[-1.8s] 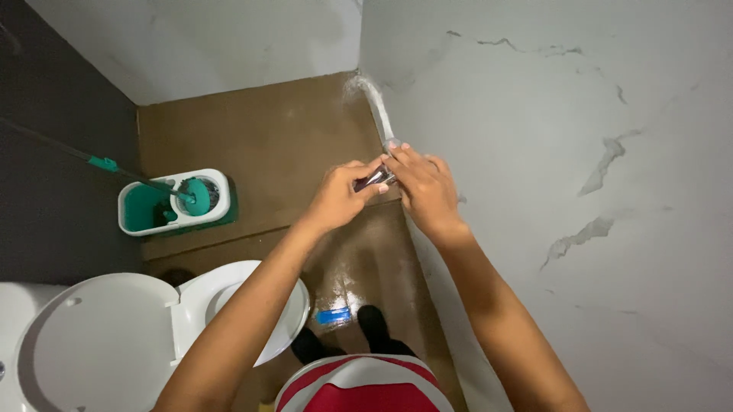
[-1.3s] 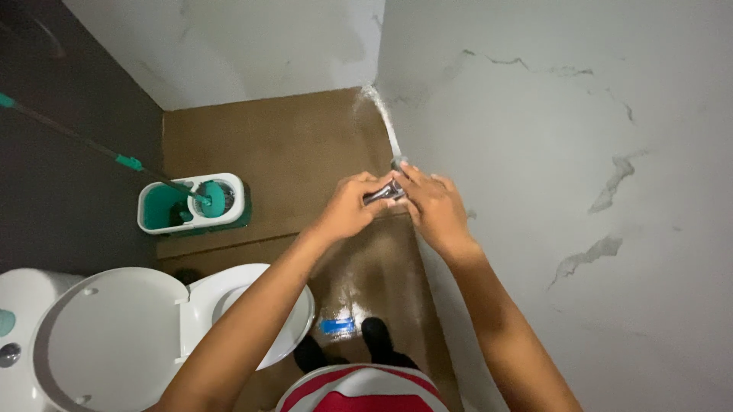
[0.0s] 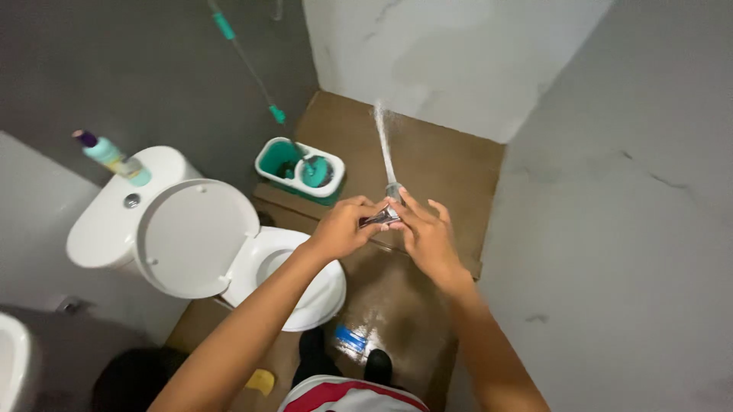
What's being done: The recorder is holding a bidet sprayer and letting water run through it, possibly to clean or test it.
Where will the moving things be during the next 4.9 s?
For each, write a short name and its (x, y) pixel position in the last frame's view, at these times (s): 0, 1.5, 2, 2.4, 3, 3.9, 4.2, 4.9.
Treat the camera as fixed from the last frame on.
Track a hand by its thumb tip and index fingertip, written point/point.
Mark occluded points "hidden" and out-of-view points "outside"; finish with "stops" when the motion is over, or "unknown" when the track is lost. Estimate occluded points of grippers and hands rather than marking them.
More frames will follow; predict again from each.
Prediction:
chrome bidet sprayer: (386, 215) (459, 259) (483, 271) (483, 286) (468, 261) (362, 227) (357, 232) (380, 243)
left hand: (383, 229)/(391, 205) (445, 268)/(470, 250) (473, 279)/(498, 259) (471, 292)/(497, 272) (463, 269)/(484, 250) (356, 236)/(365, 212) (351, 239)/(359, 216) (375, 251)/(384, 231)
right hand: (401, 222)/(390, 199) (471, 280)/(475, 254) (489, 284)/(501, 266) (487, 301)/(501, 282) (477, 276)/(485, 255) (379, 240)/(373, 216) (377, 246)/(368, 221) (389, 254)/(391, 234)

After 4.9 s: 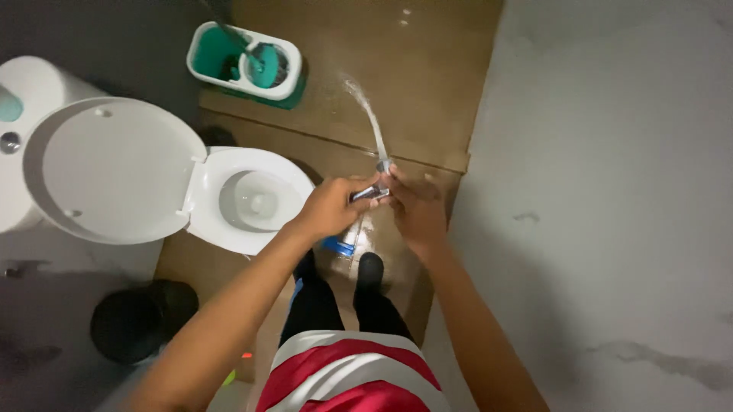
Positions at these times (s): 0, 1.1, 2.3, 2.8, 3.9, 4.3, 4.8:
chrome bidet sprayer: (376, 190) (462, 219) (334, 169) (312, 140) (438, 156) (461, 183) (380, 180)
left hand: (373, 205)/(379, 175) (452, 230)/(472, 217) (332, 188)/(334, 150) (311, 161)/(308, 123) (430, 174)/(443, 151) (452, 202)/(470, 178) (381, 195)/(389, 165)
right hand: (387, 199)/(387, 176) (465, 232)/(475, 211) (350, 175)/(344, 150) (339, 144)/(320, 119) (463, 170)/(455, 138) (473, 194)/(477, 169) (395, 186)/(388, 159)

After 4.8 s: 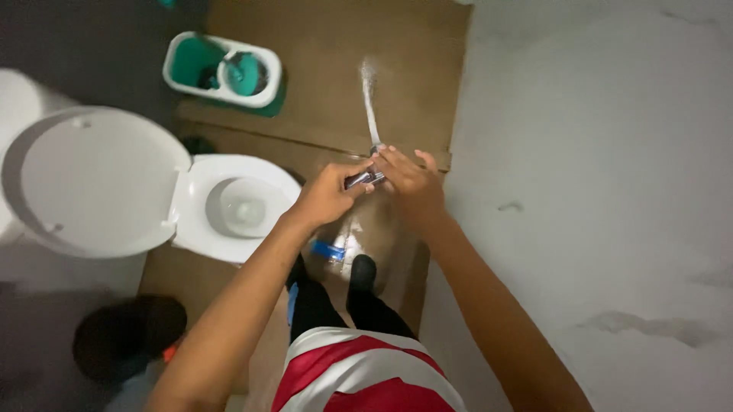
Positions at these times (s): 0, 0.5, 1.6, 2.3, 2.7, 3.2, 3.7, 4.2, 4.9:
chrome bidet sprayer: (369, 176) (310, 185) (352, 205) (419, 230) (415, 226) (333, 205) (294, 208) (353, 210) (411, 227)
left hand: (371, 189)/(377, 161) (313, 201)/(313, 171) (343, 216)/(349, 196) (406, 239)/(428, 221) (405, 238)/(424, 214) (330, 219)/(336, 192) (291, 221)/(294, 194) (349, 224)/(358, 199) (405, 239)/(419, 214)
right hand: (384, 182)/(376, 155) (332, 184)/(317, 165) (366, 202)/(358, 188) (429, 243)/(425, 230) (422, 236)/(423, 218) (348, 208)/(339, 190) (312, 210)/(300, 194) (368, 215)/(363, 200) (425, 235)/(422, 215)

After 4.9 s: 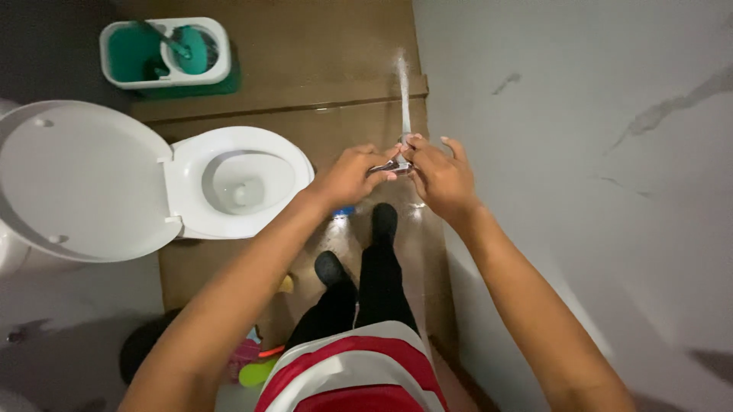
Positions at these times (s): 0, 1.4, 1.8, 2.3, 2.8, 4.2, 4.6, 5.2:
chrome bidet sprayer: (396, 165) (261, 198) (341, 175) (403, 169) (409, 144) (282, 116) (395, 142) (396, 133)
left hand: (394, 178)/(401, 150) (264, 212)/(257, 184) (340, 189)/(342, 163) (400, 183)/(408, 154) (402, 160)/(417, 121) (288, 139)/(275, 93) (392, 161)/(397, 123) (392, 154)/(403, 110)
right hand: (413, 170)/(404, 149) (282, 196)/(259, 180) (361, 179)/(349, 159) (419, 175)/(416, 156) (421, 160)/(421, 132) (309, 122)/(287, 93) (413, 151)/(409, 127) (414, 141)/(411, 114)

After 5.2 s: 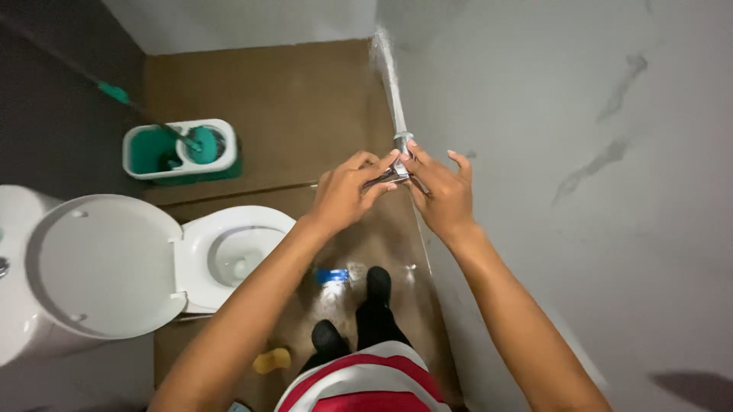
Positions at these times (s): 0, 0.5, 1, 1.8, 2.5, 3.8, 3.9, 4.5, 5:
chrome bidet sprayer: (394, 172) (302, 133) (300, 103) (395, 119) (337, 144) (396, 204) (401, 207) (422, 219) (409, 220)
left hand: (392, 188)/(398, 153) (304, 150)/(297, 115) (305, 119)/(295, 86) (390, 130)/(391, 116) (341, 156)/(336, 128) (396, 216)/(401, 189) (400, 220)/(405, 193) (419, 233)/(426, 204) (408, 234)/(413, 203)
right hand: (409, 178)/(404, 155) (321, 139)/(309, 118) (316, 107)/(304, 86) (407, 130)/(405, 106) (355, 149)/(343, 132) (412, 211)/(406, 192) (416, 215)/(411, 195) (433, 229)/(431, 206) (420, 227)/(419, 211)

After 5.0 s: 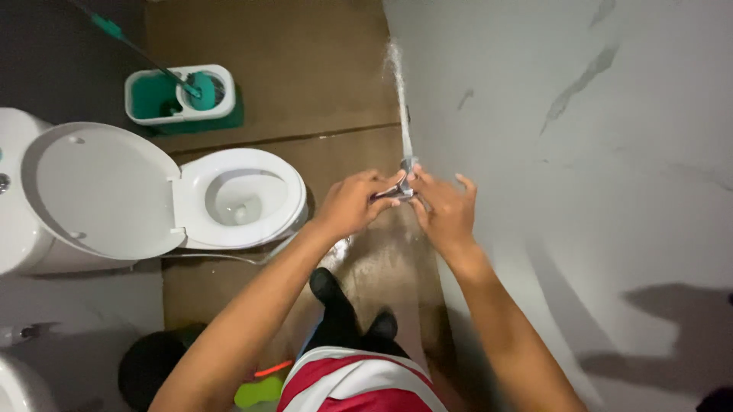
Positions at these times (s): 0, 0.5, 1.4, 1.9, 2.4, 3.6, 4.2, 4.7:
chrome bidet sprayer: (400, 190) (351, 162) (259, 69) (202, 93) (267, 95) (342, 116) (254, 147) (253, 155)
left hand: (398, 205)/(405, 172) (349, 178)/(351, 144) (269, 93)/(254, 45) (216, 116)/(198, 97) (270, 114)/(263, 95) (343, 131)/(342, 102) (261, 163)/(247, 132) (261, 167)/(244, 146)
right hand: (412, 198)/(412, 182) (368, 168)/(360, 147) (292, 75)/(266, 48) (239, 95)/(205, 73) (293, 95)/(272, 76) (360, 118)/(350, 99) (277, 143)/(257, 130) (277, 149)/(255, 137)

